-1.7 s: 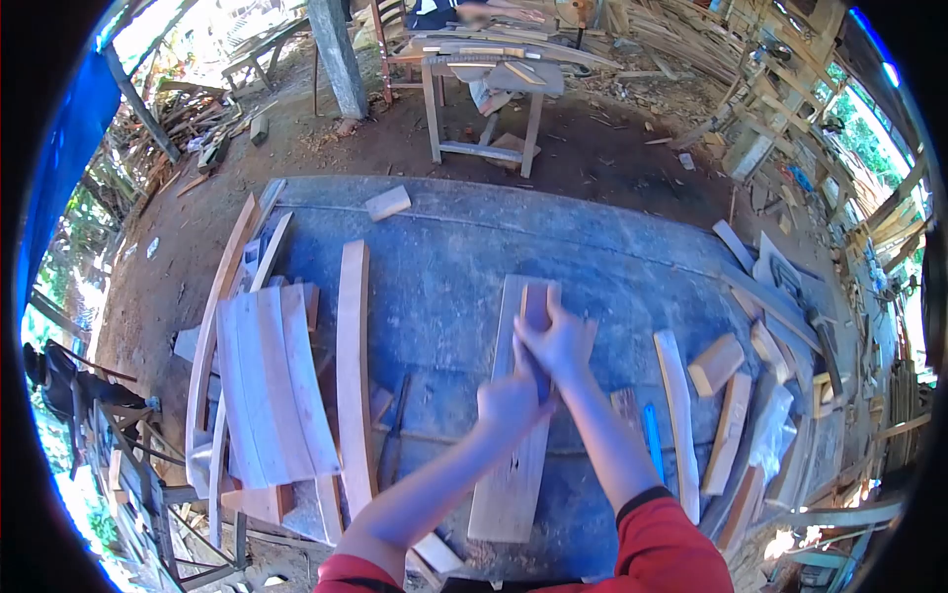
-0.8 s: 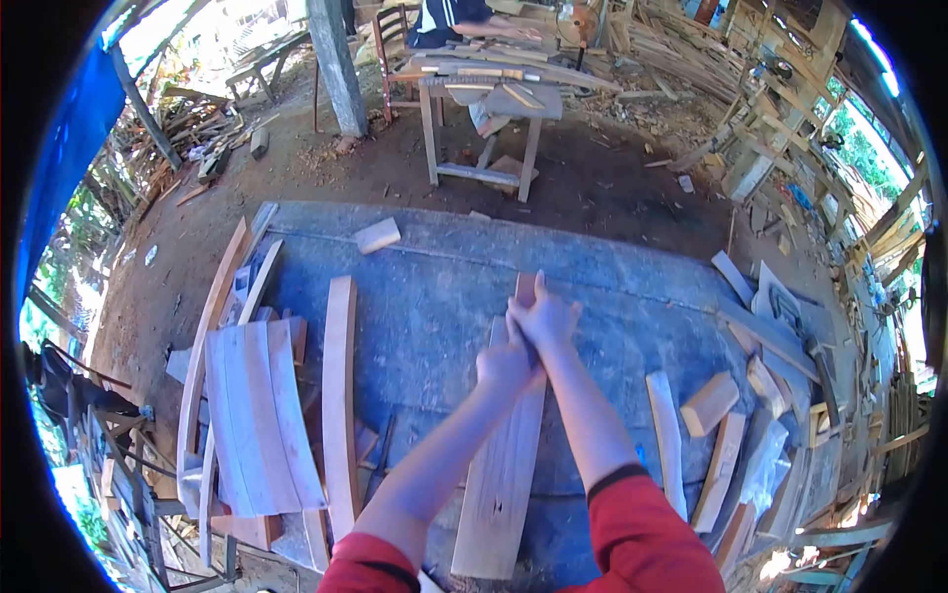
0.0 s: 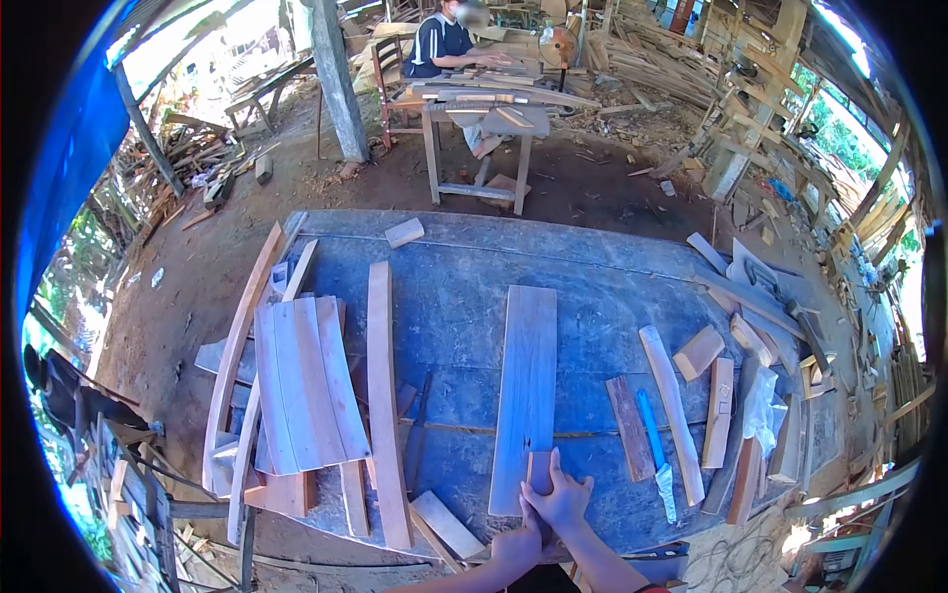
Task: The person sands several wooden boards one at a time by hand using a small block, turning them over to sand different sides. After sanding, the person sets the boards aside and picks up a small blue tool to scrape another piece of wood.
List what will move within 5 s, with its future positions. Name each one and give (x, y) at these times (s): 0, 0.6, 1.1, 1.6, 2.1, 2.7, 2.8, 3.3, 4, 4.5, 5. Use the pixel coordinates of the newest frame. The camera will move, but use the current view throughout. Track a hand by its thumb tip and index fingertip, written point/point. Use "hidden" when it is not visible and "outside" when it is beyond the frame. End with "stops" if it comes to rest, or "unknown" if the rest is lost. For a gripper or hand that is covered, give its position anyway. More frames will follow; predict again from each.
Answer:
small brown sanding block: (539, 497) (543, 280) (537, 468) (539, 438) (539, 265) (519, 519) (520, 502) (530, 270) (505, 502) (516, 274) (511, 435)
left hand: (557, 543)/(520, 502) (564, 313)/(524, 270) (563, 510)/(515, 467) (560, 489)/(519, 441) (562, 304)/(521, 262) (542, 561)/(501, 520) (541, 547)/(502, 505) (543, 301)/(511, 260) (527, 550)/(488, 513) (533, 305)/(497, 267) (536, 485)/(491, 440)
right hand: (524, 488)/(558, 453) (530, 267)/(551, 244) (520, 452)/(551, 412) (524, 426)/(554, 391) (526, 257)/(548, 233) (505, 509)/(537, 473) (504, 493)/(537, 457) (518, 259)/(540, 239) (489, 492)/(520, 457) (504, 262)/(525, 239) (495, 422)/(525, 385)

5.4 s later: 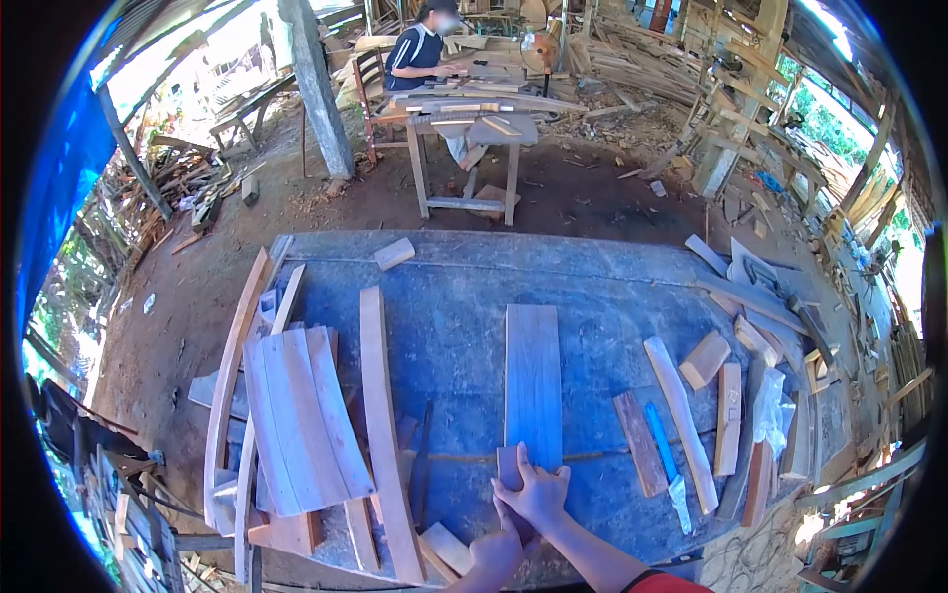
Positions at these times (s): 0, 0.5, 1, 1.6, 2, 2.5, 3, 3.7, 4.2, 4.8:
small brown sanding block: (512, 494) (516, 286) (522, 517) (532, 309) (547, 364) (540, 507) (541, 276) (559, 528) (534, 314) (607, 453)
left hand: (541, 544)/(493, 504) (534, 321)/(496, 278) (549, 561)/(502, 524) (544, 349)/(511, 310) (577, 419)/(526, 372) (563, 553)/(522, 514) (563, 309)/(523, 266) (558, 567)/(537, 535) (553, 346)/(513, 305) (580, 512)/(540, 471)
right hand: (497, 485)/(526, 445) (501, 273)/(523, 248) (505, 503)/(534, 467) (517, 294)/(538, 268) (530, 353)/(557, 314) (524, 497)/(552, 464) (528, 266)/(548, 245) (541, 521)/(571, 483) (519, 299)/(539, 271) (605, 429)/(625, 402)

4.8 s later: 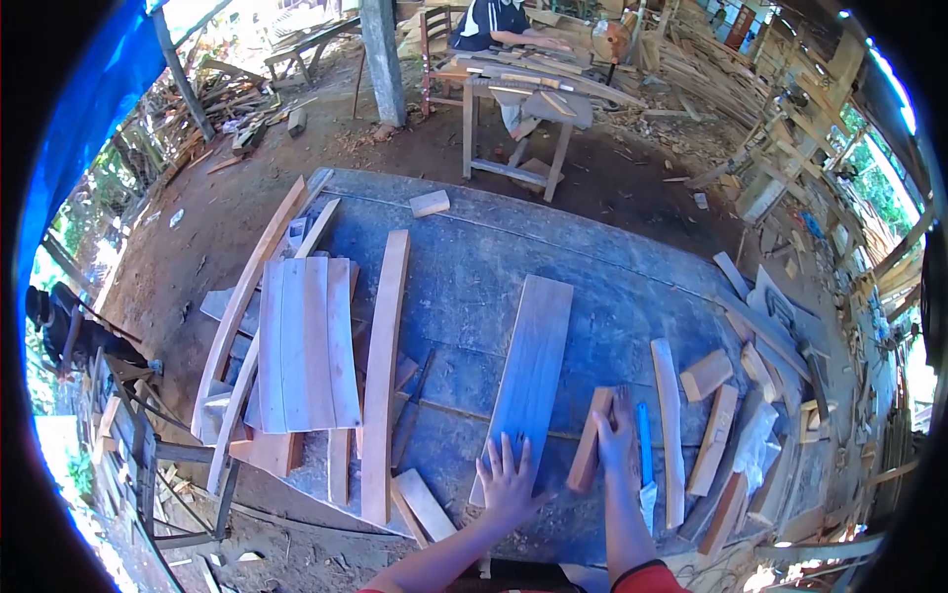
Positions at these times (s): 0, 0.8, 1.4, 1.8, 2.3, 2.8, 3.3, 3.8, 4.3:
small brown sanding block: (591, 439) (574, 500) (519, 502) (506, 505) (502, 274) (506, 418) (505, 431) (508, 236) (498, 503)
wide wooden board with slots: (529, 388) (522, 387) (501, 386) stops
left hand: (551, 490)/(523, 439) (522, 492)/(506, 443) (499, 486)/(485, 448) (528, 562)/(480, 504) (524, 318)/(472, 269) (545, 473)/(477, 412) (536, 496)/(482, 435) (533, 288)/(484, 229) (522, 558)/(479, 510)
right hand: (594, 415)/(620, 393) (578, 478)/(602, 449) (504, 484)/(540, 438) (486, 489)/(517, 446) (487, 257)/(512, 227) (487, 399)/(521, 355) (486, 419)/(519, 377) (493, 221)/(521, 195) (479, 494)/(514, 456)

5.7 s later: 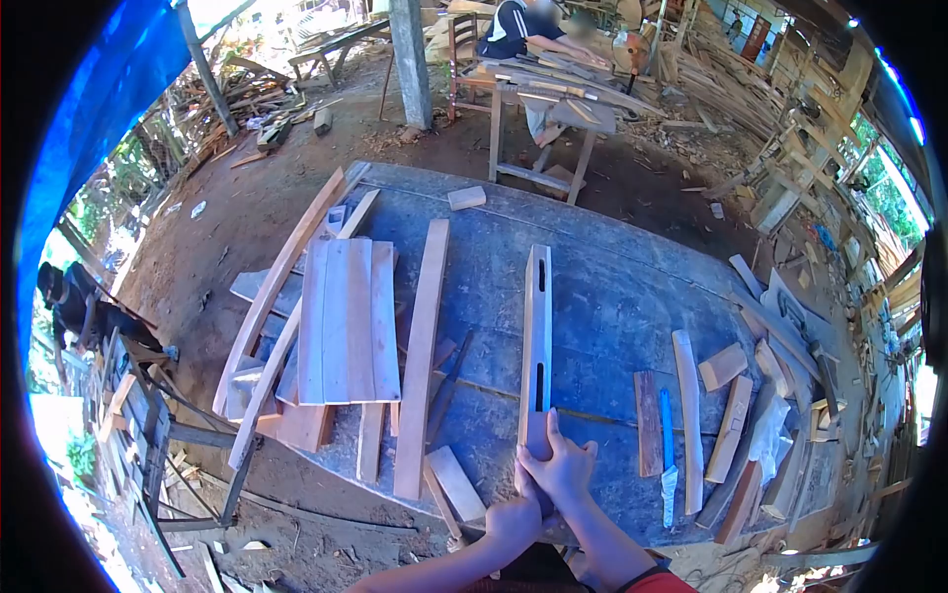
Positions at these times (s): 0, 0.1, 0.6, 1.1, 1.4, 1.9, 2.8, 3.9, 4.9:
small brown sanding block: (539, 461) (543, 424) (546, 215) (536, 471) (539, 431) (552, 212) (544, 400) (540, 470) (571, 415)
wide wooden board with slots: (536, 363) (536, 363) (536, 363) (536, 363) (536, 363) (536, 363) (536, 363) (536, 363) (524, 392)
left hand: (561, 524)/(515, 468) (567, 485)/(523, 435) (570, 256)/(529, 207) (558, 524)/(514, 477) (562, 494)/(515, 441) (575, 255)/(533, 209) (570, 460)/(520, 404) (565, 528)/(518, 475) (519, 451)/(491, 401)
right hand: (523, 452)/(556, 412) (529, 412)/(562, 373) (535, 204)/(557, 182) (521, 465)/(556, 424) (522, 422)/(554, 383) (538, 205)/(559, 186) (527, 386)/(556, 350) (526, 461)/(559, 420) (556, 386)/(582, 331)

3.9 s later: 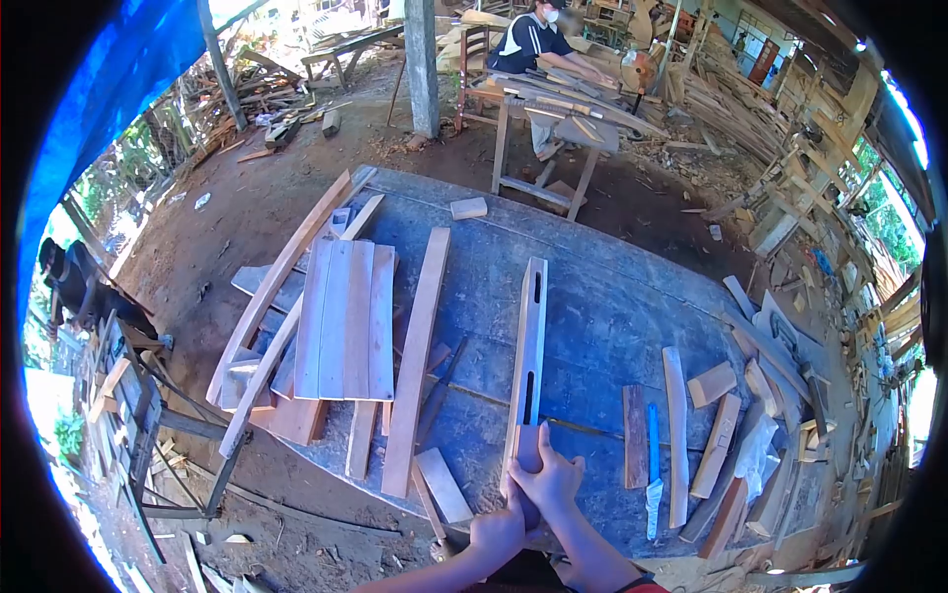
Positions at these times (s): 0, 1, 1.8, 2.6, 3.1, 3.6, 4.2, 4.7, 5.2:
small brown sanding block: (526, 474) (558, 419) (516, 506) (551, 273) (513, 448) (519, 387) (509, 408) (508, 407) (514, 296)
wide wooden board with slots: (526, 371) (514, 399) stops
left hand: (549, 532)/(504, 478) (506, 455)/(482, 405) (484, 449)/(474, 424) (563, 299)/(534, 254) (538, 500)/(494, 445) (532, 437)/(497, 383) (527, 459)/(490, 412) (519, 456)/(487, 409) (526, 353)/(498, 292)
right hand: (512, 464)/(547, 426) (544, 390)/(573, 340) (508, 487)/(550, 450) (540, 256)/(558, 235) (499, 432)/(525, 394) (504, 375)/(528, 342) (497, 393)/(522, 362) (493, 389)/(520, 361) (502, 281)/(530, 253)

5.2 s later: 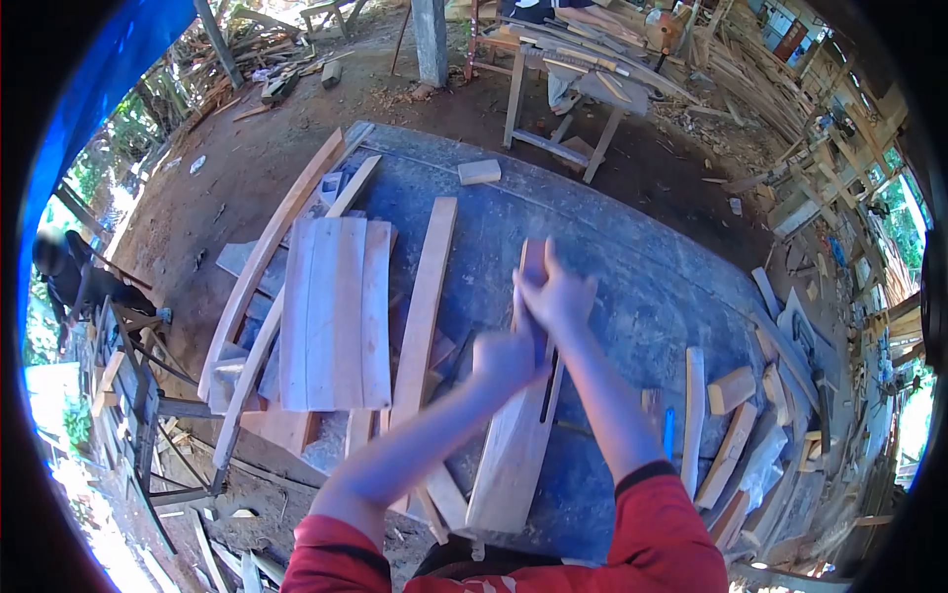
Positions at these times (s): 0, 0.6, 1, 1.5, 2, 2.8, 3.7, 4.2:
small brown sanding block: (533, 296) (503, 480) (551, 247) (517, 489) (538, 435) (525, 505) (566, 255) (501, 520)
left hand: (544, 366)/(515, 293) (509, 533)/(484, 484) (557, 290)/(534, 232) (532, 538)/(499, 493) (546, 494)/(523, 439) (535, 552)/(510, 509) (577, 309)/(546, 244) (511, 568)/(484, 527)
right hand: (520, 277)/(555, 241) (489, 464)/(521, 434) (538, 229)/(564, 210) (502, 478)/(542, 441) (528, 418)/(564, 385) (512, 495)/(553, 460) (555, 237)/(587, 213) (486, 512)/(526, 480)

